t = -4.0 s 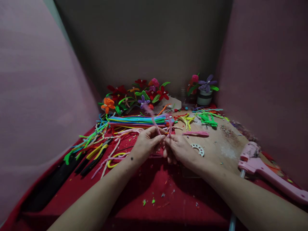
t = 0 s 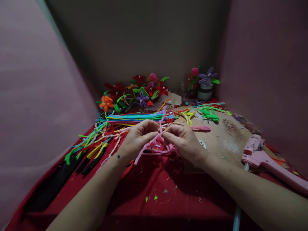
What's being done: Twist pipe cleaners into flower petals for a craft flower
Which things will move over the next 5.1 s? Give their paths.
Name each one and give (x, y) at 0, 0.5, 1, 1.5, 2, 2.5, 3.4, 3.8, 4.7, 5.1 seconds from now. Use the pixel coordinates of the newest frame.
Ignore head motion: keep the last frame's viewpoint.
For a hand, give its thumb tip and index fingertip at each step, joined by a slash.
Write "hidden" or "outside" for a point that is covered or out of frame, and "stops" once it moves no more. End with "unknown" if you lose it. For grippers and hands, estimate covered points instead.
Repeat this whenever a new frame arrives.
left hand: (161, 134)/(161, 131) (162, 137)/(159, 144) (158, 130)/(157, 134) (160, 136)/(157, 143) (160, 132)/(159, 139) (167, 143)/(158, 150) (167, 140)/(162, 144) (160, 130)/(158, 134) (167, 138)/(165, 140) (167, 134)/(165, 142)
right hand: (162, 134)/(165, 142) (163, 140)/(165, 147) (159, 133)/(165, 143) (160, 136)/(158, 138) (160, 138)/(163, 141) (164, 131)/(167, 133) stops

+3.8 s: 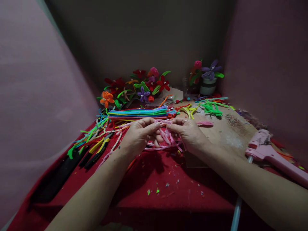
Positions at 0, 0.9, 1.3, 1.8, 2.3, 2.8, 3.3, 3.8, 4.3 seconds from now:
pink pipe cleaner petal: (165, 130) (166, 129) (166, 129) (168, 129) (168, 130) (168, 131) (171, 131) (162, 123) (164, 125)
left hand: (162, 124)/(159, 128) (169, 133)/(167, 135) (168, 129)/(167, 136) (170, 132)/(168, 129) (172, 133)/(169, 130) (172, 133)/(165, 134) (172, 131)/(171, 134) (164, 124)/(160, 127) (168, 129)/(165, 127)

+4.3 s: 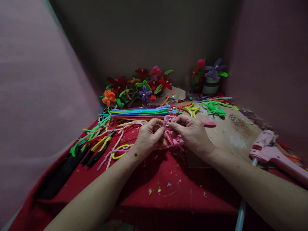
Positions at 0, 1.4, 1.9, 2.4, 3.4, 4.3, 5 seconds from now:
pink pipe cleaner petal: (167, 124) (167, 123) (171, 129) (171, 133) (170, 132) (169, 130) (171, 129)
left hand: (170, 128)/(167, 126) (169, 127)/(169, 125) (171, 130)/(171, 126) (170, 134)/(169, 133) (171, 133)/(169, 136) (169, 132)/(166, 137) (173, 135)/(175, 136)
right hand: (167, 123)/(173, 127) (168, 123)/(168, 134) (169, 120)/(168, 128) (167, 123)/(168, 131) (168, 125)/(167, 126) (169, 125)/(170, 123) (172, 123)/(174, 124)

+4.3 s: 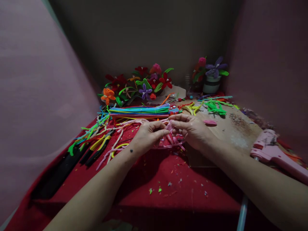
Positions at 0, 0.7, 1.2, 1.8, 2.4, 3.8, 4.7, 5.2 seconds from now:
pink pipe cleaner petal: (170, 128) (172, 128) (172, 122) (167, 131) (163, 131) (167, 120) (167, 127) (166, 128)
left hand: (170, 131)/(167, 136) (174, 134)/(176, 135) (172, 131)/(169, 137) (168, 129)/(168, 127) (165, 123)/(160, 126) (167, 124)/(167, 123) (169, 125)/(166, 130) (169, 125)/(165, 131)
right hand: (170, 123)/(171, 121) (173, 121)/(175, 123) (169, 123)/(168, 127) (165, 134)/(169, 142) (163, 130)/(169, 142) (166, 124)/(174, 131) (170, 130)/(175, 139) (169, 131)/(173, 140)

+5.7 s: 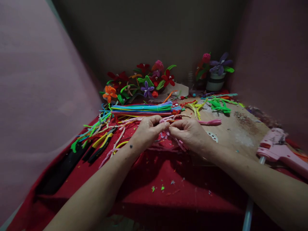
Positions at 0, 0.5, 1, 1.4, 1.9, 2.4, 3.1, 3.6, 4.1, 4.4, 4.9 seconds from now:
pink pipe cleaner petal: (168, 128) (169, 128) (167, 127) (166, 130) (167, 131) (167, 130) (168, 124) (165, 124) (167, 124) stops
left hand: (171, 123)/(165, 129) (171, 125)/(168, 131) (169, 120)/(169, 121) (165, 128)/(165, 131) (169, 126)/(169, 129) (168, 125)/(168, 128) (166, 115)/(166, 119) (167, 121)/(166, 128) (170, 124)/(169, 129) (170, 127)/(173, 128) (171, 122)/(172, 126)
right hand: (170, 129)/(171, 139) (171, 130)/(172, 138) (166, 132)/(170, 137) (164, 137)/(171, 144) (167, 137)/(171, 142) (166, 136)/(171, 142) (167, 128)/(174, 135) (163, 133)/(171, 137) (165, 130)/(172, 134) stops

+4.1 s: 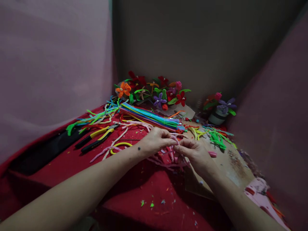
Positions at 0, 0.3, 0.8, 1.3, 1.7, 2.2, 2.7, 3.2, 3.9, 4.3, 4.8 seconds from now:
pink pipe cleaner petal: (176, 142) (176, 140) (179, 139) (192, 136) (192, 137) (189, 139) (189, 139) (191, 140) stops
left hand: (179, 143)/(176, 147) (177, 145)/(180, 147) (180, 142)/(180, 145) (187, 129)/(180, 136) (184, 138)/(179, 140) (181, 144)/(179, 146) (180, 141)/(180, 142) (183, 142)/(179, 147) (184, 139)/(185, 140) (178, 142)/(174, 148) (178, 143)/(176, 150)
right hand: (173, 147)/(177, 153) (174, 147)/(176, 151) (176, 147)/(178, 153) (183, 140)/(183, 141) (185, 139)/(184, 138) (181, 139)/(184, 146) (181, 139)/(184, 144) (183, 139)/(184, 144) (183, 140)/(185, 143) (183, 140)/(185, 145) (183, 138)/(185, 142)

